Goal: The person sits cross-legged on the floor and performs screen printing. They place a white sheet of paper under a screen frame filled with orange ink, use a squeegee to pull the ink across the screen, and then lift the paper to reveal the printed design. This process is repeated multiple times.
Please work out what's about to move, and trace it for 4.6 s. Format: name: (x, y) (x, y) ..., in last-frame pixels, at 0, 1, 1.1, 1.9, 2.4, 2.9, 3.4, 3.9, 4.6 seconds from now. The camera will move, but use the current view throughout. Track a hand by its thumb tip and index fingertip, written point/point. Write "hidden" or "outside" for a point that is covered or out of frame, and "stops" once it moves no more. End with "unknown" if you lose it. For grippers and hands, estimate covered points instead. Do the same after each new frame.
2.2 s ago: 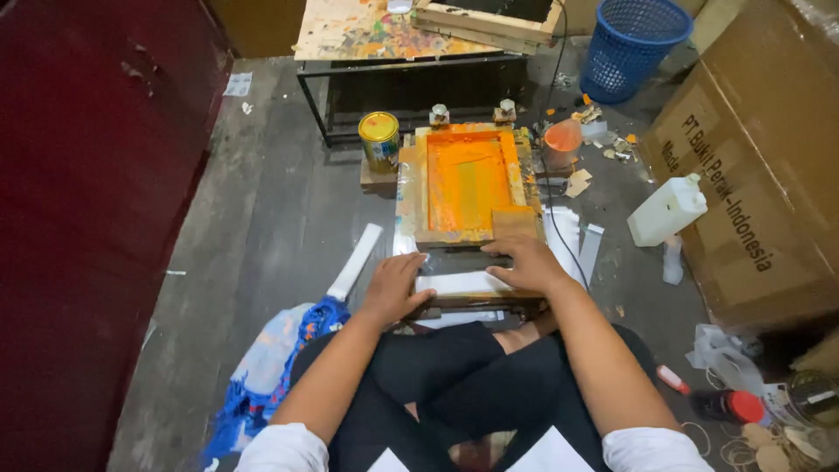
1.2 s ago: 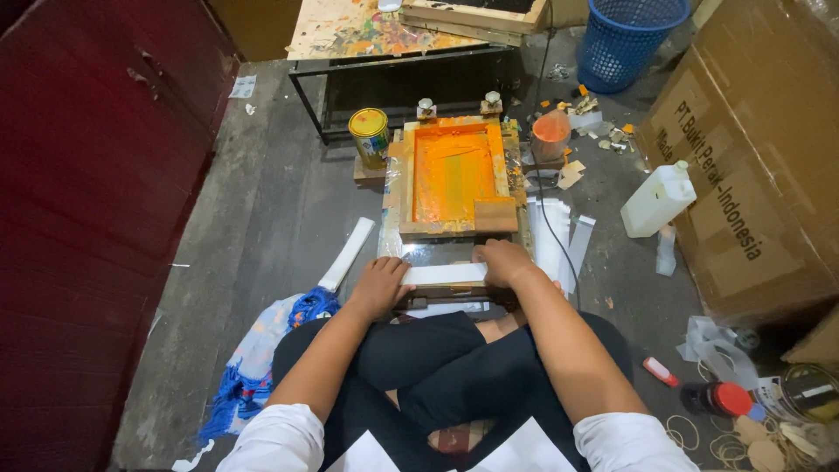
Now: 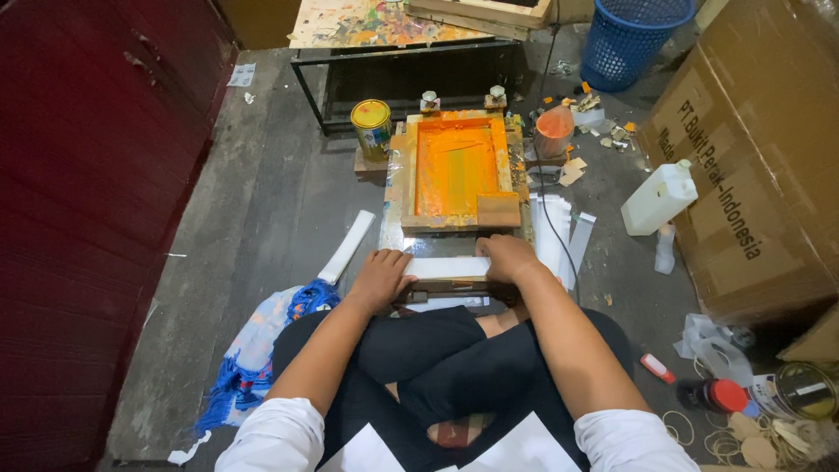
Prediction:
left hand: (415, 277)/(410, 255) (414, 277)/(410, 254) (414, 277)/(410, 255) (412, 275)/(409, 255) (412, 276)/(409, 255) (409, 267)/(404, 248) (403, 269)/(397, 257) stops
right hand: (489, 277)/(482, 252) (491, 276)/(483, 252) (491, 274)/(482, 253) (488, 274)/(481, 253) (486, 272)/(484, 254) (491, 263)/(485, 239) stops

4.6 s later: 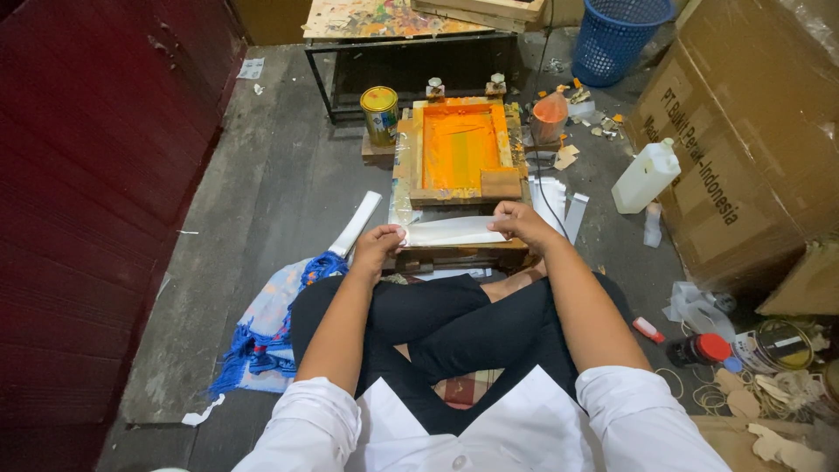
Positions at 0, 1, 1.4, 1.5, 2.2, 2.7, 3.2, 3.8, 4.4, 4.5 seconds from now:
translucent white paper strip: (452, 229) (459, 188) (471, 195) (476, 196) (464, 193) (442, 186) (436, 185) (425, 194) (401, 203) (402, 204)
left hand: (404, 234)/(398, 229) (404, 200)/(399, 196) (414, 204)/(412, 200) (417, 205)/(415, 201) (409, 199)/(407, 195) (391, 190)/(388, 187) (381, 188)/(380, 185) (410, 191)/(414, 180) (427, 203)/(430, 194) (426, 204)/(429, 197)
right hand: (489, 225)/(497, 224) (488, 175)/(492, 164) (456, 184)/(455, 175) (447, 188)/(445, 179) (447, 182)/(448, 185) (468, 173)/(468, 171) (473, 176)/(471, 169) (465, 186)/(463, 173) (439, 203)/(437, 191) (438, 203)/(435, 192)

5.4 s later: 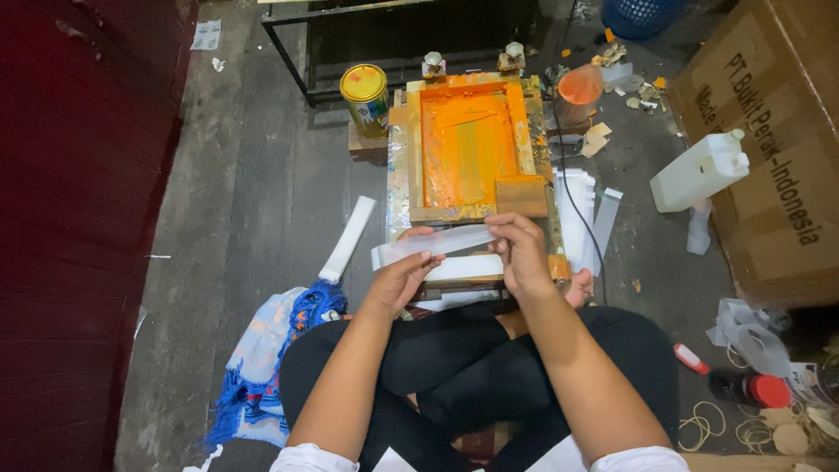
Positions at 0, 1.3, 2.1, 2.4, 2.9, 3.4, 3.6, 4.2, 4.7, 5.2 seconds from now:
translucent white paper strip: (438, 243) (461, 216) (477, 218) (472, 212) (441, 236) (444, 251) (448, 263) (461, 217) (469, 200) (469, 199)
wooden screen frame with orange ink: (469, 146) (469, 146) (469, 146) (469, 146) (469, 146) (469, 150) (469, 149) (469, 125) stops
wooden squeegee: (520, 195) (520, 195) (520, 195) (520, 195) (520, 195) (520, 195) (520, 195) (530, 144) (530, 142) (528, 154)
left hand: (431, 253)/(429, 229) (404, 239)/(401, 232) (420, 238)/(411, 243) (438, 260)/(432, 237) (433, 275)/(437, 252) (435, 281)/(436, 256) (446, 287)/(446, 261) (461, 245)/(451, 226) (489, 241)/(477, 224) (484, 238)/(471, 216)
right hand: (493, 227)/(488, 216) (523, 219)/(520, 210) (518, 210)/(539, 190) (501, 183)/(517, 155) (490, 227)/(485, 182) (506, 213)/(502, 177) (505, 210)/(499, 179) (500, 169)/(530, 130) (499, 173)/(530, 130) (502, 181)/(522, 144)

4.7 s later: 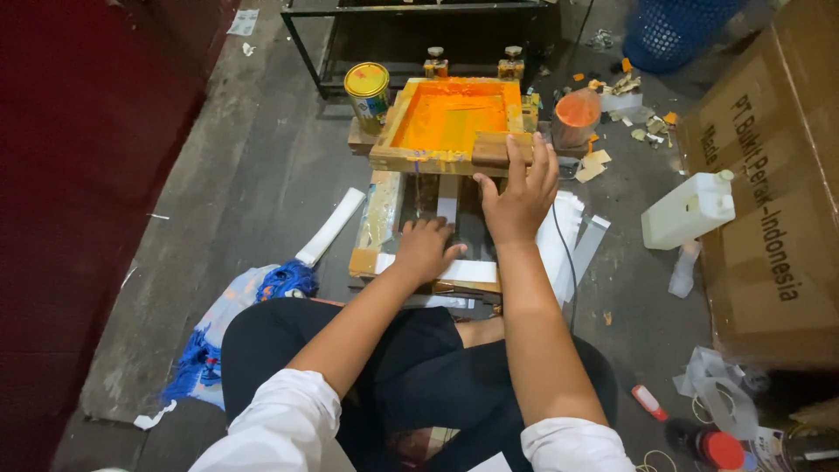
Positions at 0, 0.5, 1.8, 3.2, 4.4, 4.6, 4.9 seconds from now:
wooden screen frame with orange ink: (454, 125) (454, 127) (457, 151) stops
wooden squeegee: (502, 149) (500, 162) (470, 165) (462, 152) (472, 159) (471, 159) (466, 176)
left hand: (459, 246)/(453, 228) (454, 242)/(447, 219) (403, 239)/(396, 210) (404, 235)/(401, 210) stops
right hand: (475, 178)/(506, 138) (477, 187)/(499, 152) (472, 167)/(468, 164) (458, 155)/(456, 136) (468, 165)/(463, 146) (459, 179)/(461, 148) (453, 197)/(456, 169)

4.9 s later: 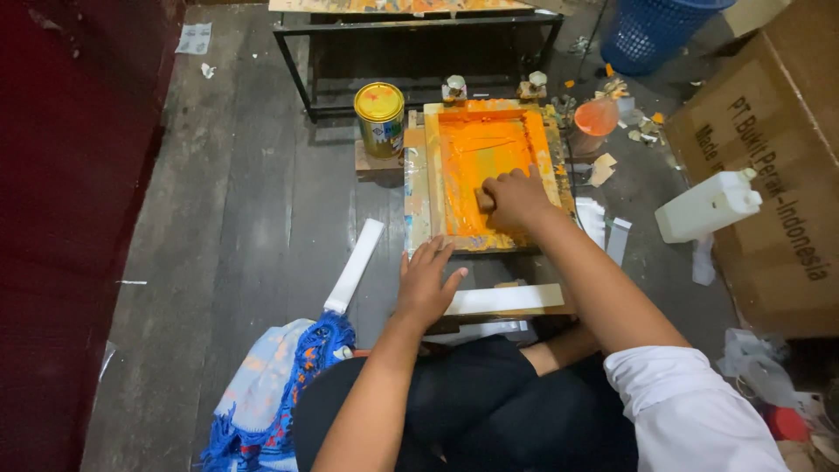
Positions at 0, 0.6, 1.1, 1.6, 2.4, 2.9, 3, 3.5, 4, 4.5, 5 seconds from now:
wooden squeegee: (502, 201) (504, 225) (495, 183) (502, 233) (502, 229) (497, 194) (497, 194) (500, 234) (500, 196) (501, 230) (501, 191)
right hand: (492, 223)/(488, 194) (499, 236)/(490, 223) (488, 198)/(482, 173) (509, 241)/(491, 232) (509, 243)/(489, 223) (503, 199)/(490, 188) (502, 203)/(491, 186) (510, 239)/(500, 231) (505, 204)/(494, 177) (510, 241)/(497, 234) (507, 201)/(496, 179)

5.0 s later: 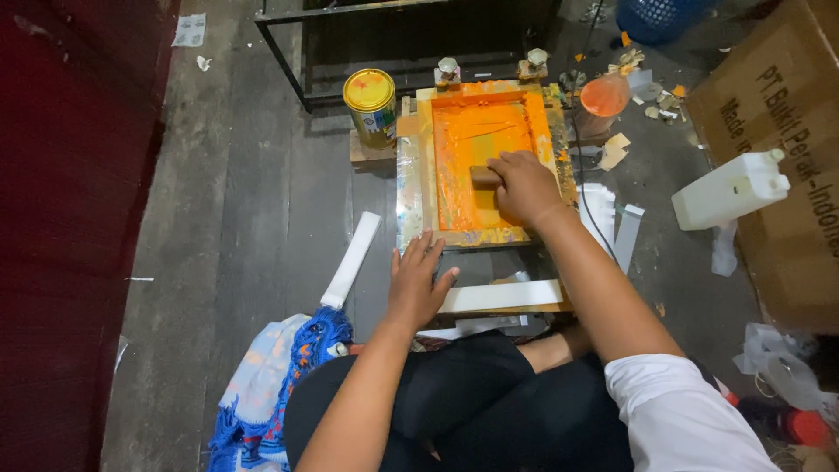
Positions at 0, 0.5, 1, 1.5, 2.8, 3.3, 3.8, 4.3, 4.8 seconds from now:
wooden squeegee: (497, 177) (496, 218) (495, 182) (496, 201) (498, 220) (498, 179) (496, 215) (499, 187) (500, 211)
right hand: (503, 187)/(492, 164) (509, 223)/(488, 207) (506, 190)/(491, 173) (501, 208)/(487, 189) (503, 226)/(488, 212) (501, 184)/(490, 175) (502, 230)/(487, 206) (511, 192)/(494, 180) (510, 218)/(493, 197)

